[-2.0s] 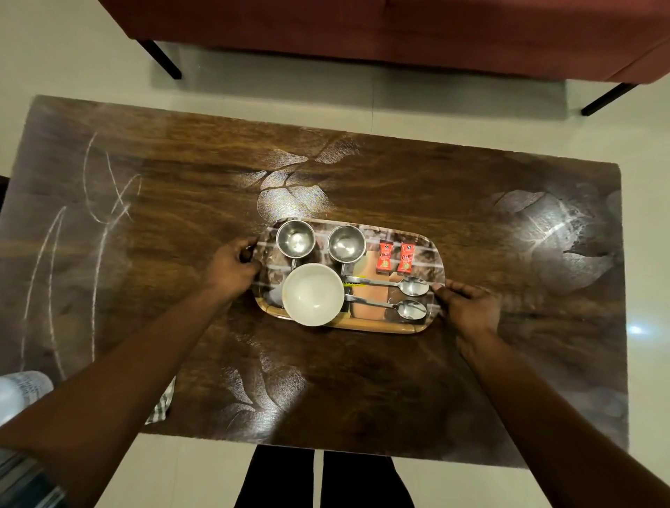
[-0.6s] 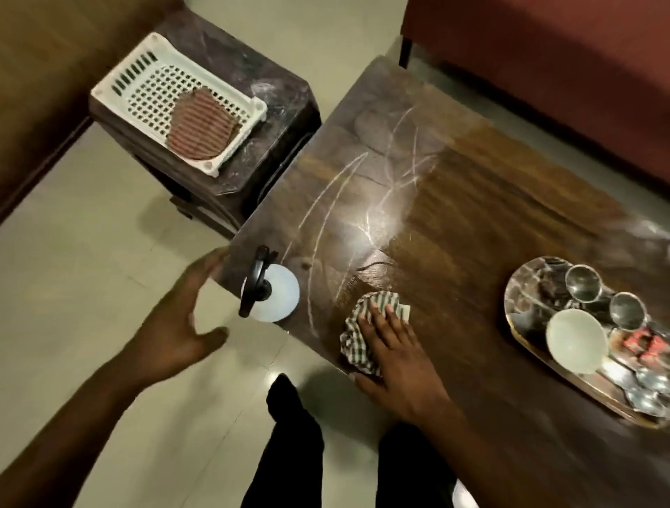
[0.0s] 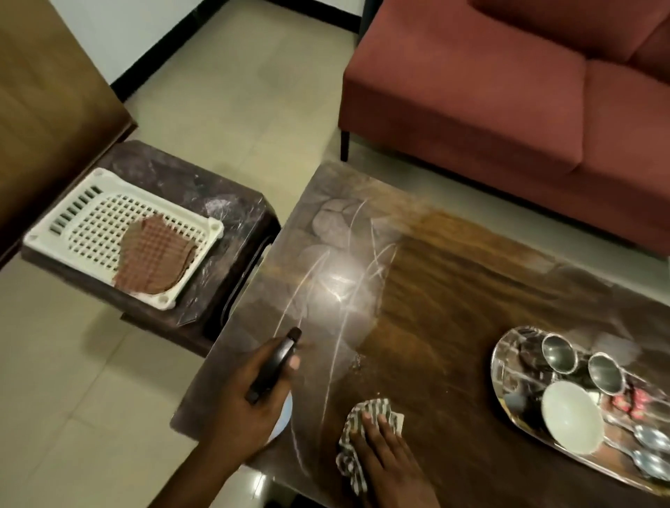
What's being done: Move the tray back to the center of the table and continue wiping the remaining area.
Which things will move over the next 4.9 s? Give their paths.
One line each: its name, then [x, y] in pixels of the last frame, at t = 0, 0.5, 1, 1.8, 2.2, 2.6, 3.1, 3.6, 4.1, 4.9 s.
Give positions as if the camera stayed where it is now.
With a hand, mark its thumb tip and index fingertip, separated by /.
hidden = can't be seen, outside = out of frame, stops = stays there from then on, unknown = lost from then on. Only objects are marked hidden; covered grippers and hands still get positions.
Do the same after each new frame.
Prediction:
white spray bottle with black trigger: [270, 400] [280, 335] [264, 342] [259, 337] [250, 331] [249, 332] [254, 404] [212, 452] outside [164, 507]
black and white checkered cloth: [368, 440] [418, 301] [409, 213] [280, 247] [332, 165] [379, 182] [428, 258] [335, 442] [290, 395] [288, 405]
left hand: [301, 356]/[314, 340] [327, 262]/[321, 275] [307, 266]/[300, 280] [291, 254]/[289, 255] [282, 249]/[275, 254] [285, 257]/[279, 259] [310, 333]/[300, 345] [269, 394]/[256, 410] [208, 477]/[197, 485] [205, 449]/[201, 439]
right hand: [357, 470]/[356, 433] [406, 326]/[410, 289] [382, 222]/[394, 204] [293, 292]/[284, 269] [314, 186]/[320, 165] [365, 193]/[372, 175] [421, 284]/[421, 250] [337, 490]/[321, 436] [278, 437]/[279, 389] [295, 445]/[276, 399]

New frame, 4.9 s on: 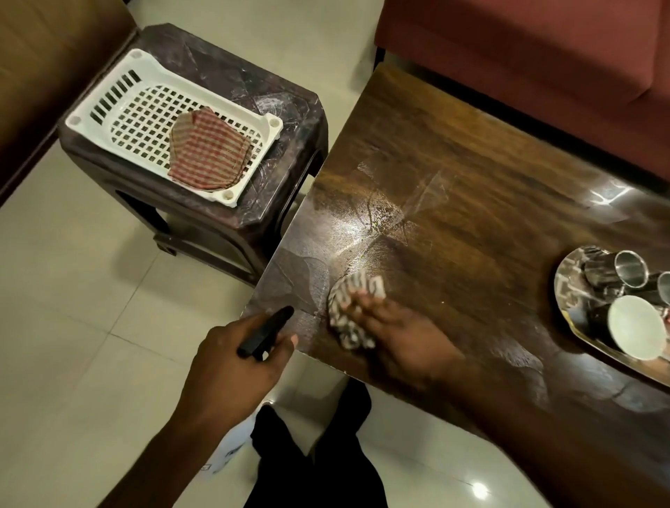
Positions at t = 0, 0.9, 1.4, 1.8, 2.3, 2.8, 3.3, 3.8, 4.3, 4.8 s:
white spray bottle with black trigger: [239, 396] [230, 381] [269, 338] [301, 306] [324, 284] hidden hidden hidden outside outside
black and white checkered cloth: [356, 309] [299, 238] [448, 150] [351, 299] [451, 215] [498, 227] hidden hidden outside [177, 104]
left hand: [292, 336]/[284, 328] [275, 318]/[270, 315] [304, 284]/[300, 285] [329, 256]/[331, 252] [341, 228]/[340, 229] unknown
right hand: [368, 342]/[346, 301] [299, 290]/[282, 259] [441, 172]/[442, 137] [379, 335]/[344, 301] [442, 255]/[439, 216] [528, 240]/[469, 227] unknown

